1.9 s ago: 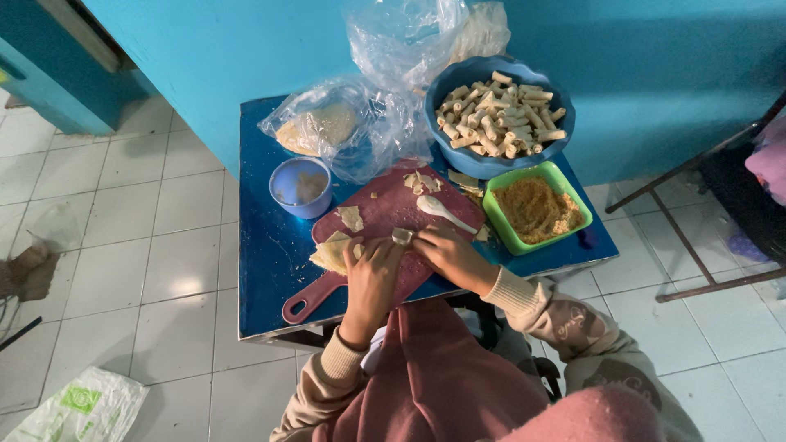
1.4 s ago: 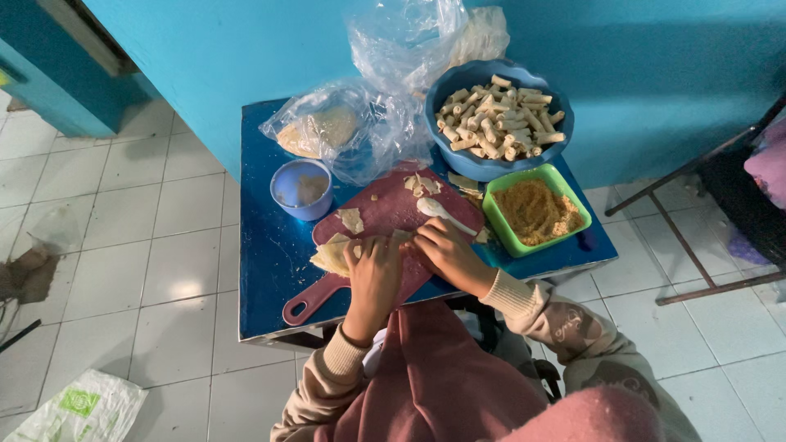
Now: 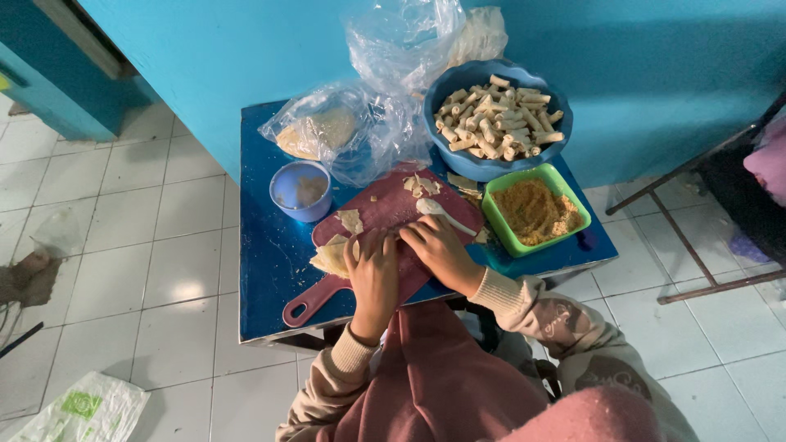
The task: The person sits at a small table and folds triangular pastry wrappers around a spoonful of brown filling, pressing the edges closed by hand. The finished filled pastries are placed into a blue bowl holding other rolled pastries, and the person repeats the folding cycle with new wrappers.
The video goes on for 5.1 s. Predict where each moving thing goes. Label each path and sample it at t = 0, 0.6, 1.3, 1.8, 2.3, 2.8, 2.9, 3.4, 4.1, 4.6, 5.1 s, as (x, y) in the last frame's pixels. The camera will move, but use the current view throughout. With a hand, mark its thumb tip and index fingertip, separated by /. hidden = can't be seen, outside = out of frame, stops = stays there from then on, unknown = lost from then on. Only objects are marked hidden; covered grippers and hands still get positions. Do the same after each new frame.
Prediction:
white plastic spoon: (442, 214) (442, 214) (442, 214) (442, 214) (442, 214) (442, 214) (442, 214) (436, 210) (415, 227) (416, 219) (424, 204)
pastry wrapper roll: (398, 239) (393, 230) (399, 240) (432, 192) hidden hidden hidden hidden hidden hidden hidden
pastry wrapper roll: hidden hidden hidden hidden hidden (325, 240) (316, 238) (414, 243) (411, 246) stops
stack of triangular pastry wrappers: (330, 257) (351, 257) (353, 255) (345, 252) (346, 255) (345, 257) (341, 257) stops
left hand: (390, 248)/(390, 232) (355, 250)/(353, 220) (358, 256)/(353, 236) (367, 270)/(353, 253) (354, 264)/(350, 261) (321, 245)/(312, 243) (313, 243)/(302, 239) (405, 240)/(395, 225) (393, 248)/(391, 243) stops
right hand: (414, 246)/(404, 231) (397, 236)/(393, 228) (405, 241)/(400, 233) (440, 197)/(430, 192) (391, 251)/(375, 238) (371, 286)/(357, 265) (369, 286)/(357, 267) (453, 216)/(444, 194) (441, 238)/(423, 224) (430, 235)/(418, 222) (438, 221)/(431, 211)

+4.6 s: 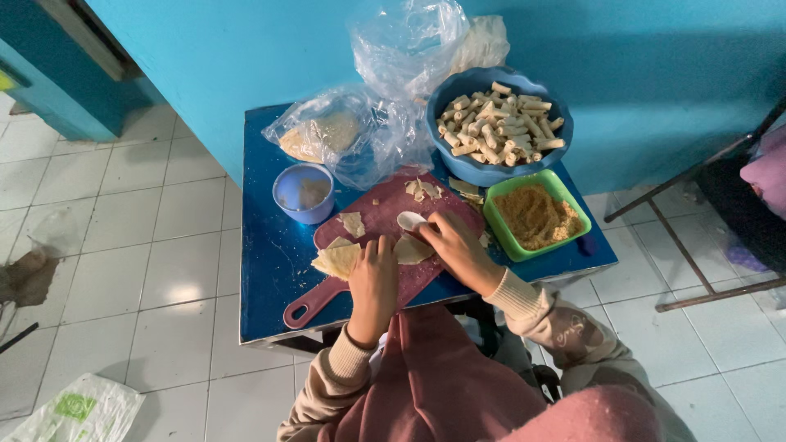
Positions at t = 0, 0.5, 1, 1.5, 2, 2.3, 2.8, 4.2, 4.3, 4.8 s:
white plastic spoon: (416, 223) (425, 209) (435, 221) stops
left hand: (393, 256)/(391, 244) (390, 254)/(387, 248) (388, 259)/(386, 252) (385, 259)/(385, 252) (390, 259)/(387, 255) (392, 263)/(387, 246) (400, 271)/(389, 246) (396, 261)/(389, 246) (395, 262)/(390, 247) (399, 266)/(392, 254)
right hand: (430, 240)/(419, 227) (438, 226)/(431, 216) (488, 206)/(499, 209) (515, 226)/(522, 228) (531, 210)/(532, 217) (462, 221)/(470, 225) (410, 267)/(407, 258) (423, 258)/(428, 249) (419, 258)/(424, 250) (411, 262)/(412, 255)

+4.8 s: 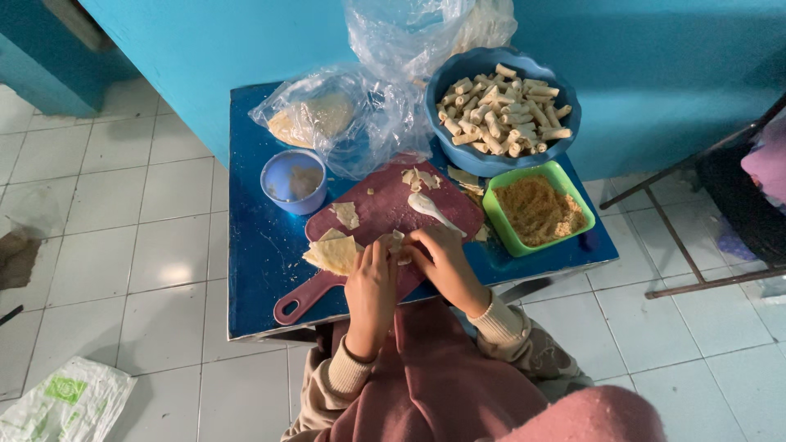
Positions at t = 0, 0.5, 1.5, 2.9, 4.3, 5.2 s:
pastry wrapper roll: (399, 246) (397, 244) (397, 243) (398, 241) (389, 233) (430, 185)
stack of triangular pastry wrappers: (332, 253) (332, 253) (332, 253) (332, 253) (342, 253) (347, 252)
left hand: (394, 255)/(386, 243) (393, 259)/(389, 243) (397, 253)/(387, 249) (389, 252)/(391, 239) (335, 251)/(337, 233) (345, 238)/(337, 241)
right hand: (406, 252)/(408, 244) (403, 259)/(401, 250) (409, 252)/(409, 245) (413, 248)/(407, 236) (399, 239)/(395, 232) (446, 174)/(445, 146)

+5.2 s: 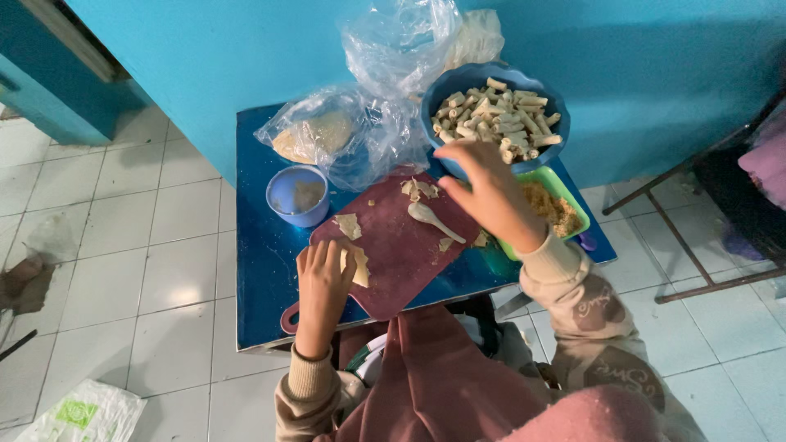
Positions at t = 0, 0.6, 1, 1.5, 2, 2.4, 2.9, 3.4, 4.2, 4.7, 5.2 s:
triangular pastry wrapper: hidden (360, 256) (341, 251) (364, 248) (410, 256) stops
stack of triangular pastry wrappers: (351, 263) (343, 261) (348, 272) (334, 262) stops
left hand: (349, 251)/(341, 253) (366, 265)/(357, 258) (340, 260)/(331, 260) (357, 254)/(351, 251) (399, 260)/(404, 246) (398, 265)/(403, 251) (390, 270)/(397, 251) stops
right hand: (444, 183)/(442, 157) (378, 268)/(374, 257) (367, 264)/(360, 257) (434, 206)/(436, 196) (440, 204)/(439, 199) (461, 170)/(463, 139) (439, 224)/(441, 211) (448, 180)/(445, 174) (461, 128)/(464, 119) (444, 144)/(438, 132) (483, 80)/(489, 78)

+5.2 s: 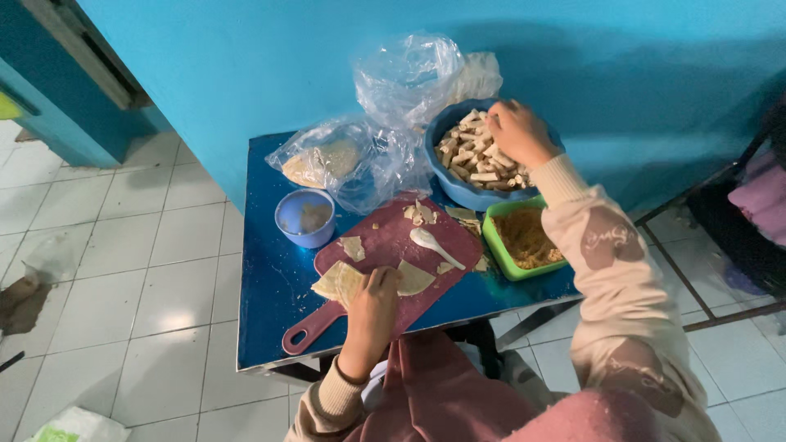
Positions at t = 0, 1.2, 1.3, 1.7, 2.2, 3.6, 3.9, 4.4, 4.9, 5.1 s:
triangular pastry wrapper: (411, 279) (413, 279) (413, 279) (406, 291) (388, 310) (399, 316) stops
small rolled pastry: hidden hidden hidden (473, 141) (404, 277) (405, 288) stops
left hand: (390, 293)/(400, 277) (392, 290)/(398, 279) (390, 293)/(398, 278) (380, 309)/(393, 286) (364, 320)/(372, 304) (401, 299)/(398, 284) (400, 301)/(398, 293) (400, 297)/(399, 290) (397, 300)/(402, 275) (398, 299)/(397, 280)
right hand: (482, 115)/(488, 113) (460, 160)/(458, 154) (459, 160)/(457, 156) (475, 146)/(473, 140) (415, 273)/(407, 265) (419, 302)/(414, 288) (413, 304)/(410, 292) (415, 298)/(409, 284) (417, 296)/(410, 279) (421, 304)/(412, 286)

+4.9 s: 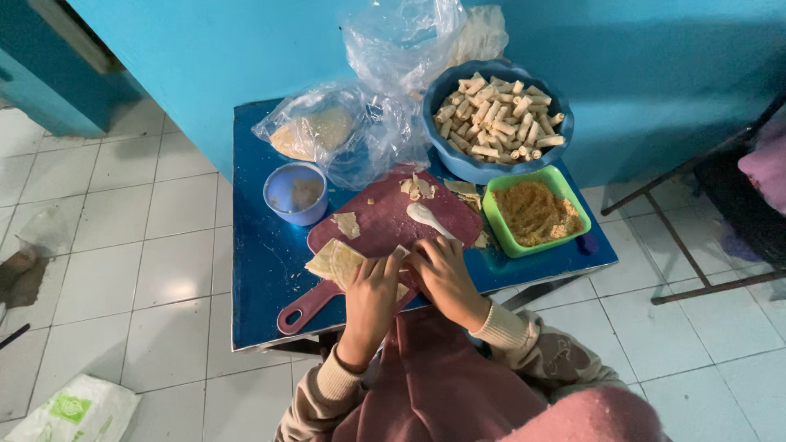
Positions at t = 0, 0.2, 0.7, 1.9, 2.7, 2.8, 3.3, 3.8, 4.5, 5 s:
triangular pastry wrapper: (400, 291) (400, 291) (400, 291) (400, 291) (400, 291) (400, 291) (400, 291) (400, 291) (388, 291) (404, 265)
small rolled pastry: (402, 257) (401, 258) (400, 256) (397, 241) (397, 241) (397, 242) (405, 239) (404, 239) (461, 121) (461, 121)
left hand: (394, 274)/(399, 249) (395, 273)/(394, 254) (392, 269)/(395, 245) (386, 254)/(390, 239) (385, 252)/(391, 241) (383, 253)/(391, 243) (394, 250)/(393, 227) (395, 254)/(386, 235) (371, 280)/(380, 265) (390, 250)/(392, 239)
right hand: (414, 269)/(408, 253) (419, 277)/(410, 260) (417, 263)/(409, 247) (409, 250)/(401, 237) (407, 251)/(399, 238) (411, 249)/(399, 236) (417, 239)/(403, 230) (419, 241)/(404, 229) (439, 233)/(435, 213) (438, 225)/(434, 215)

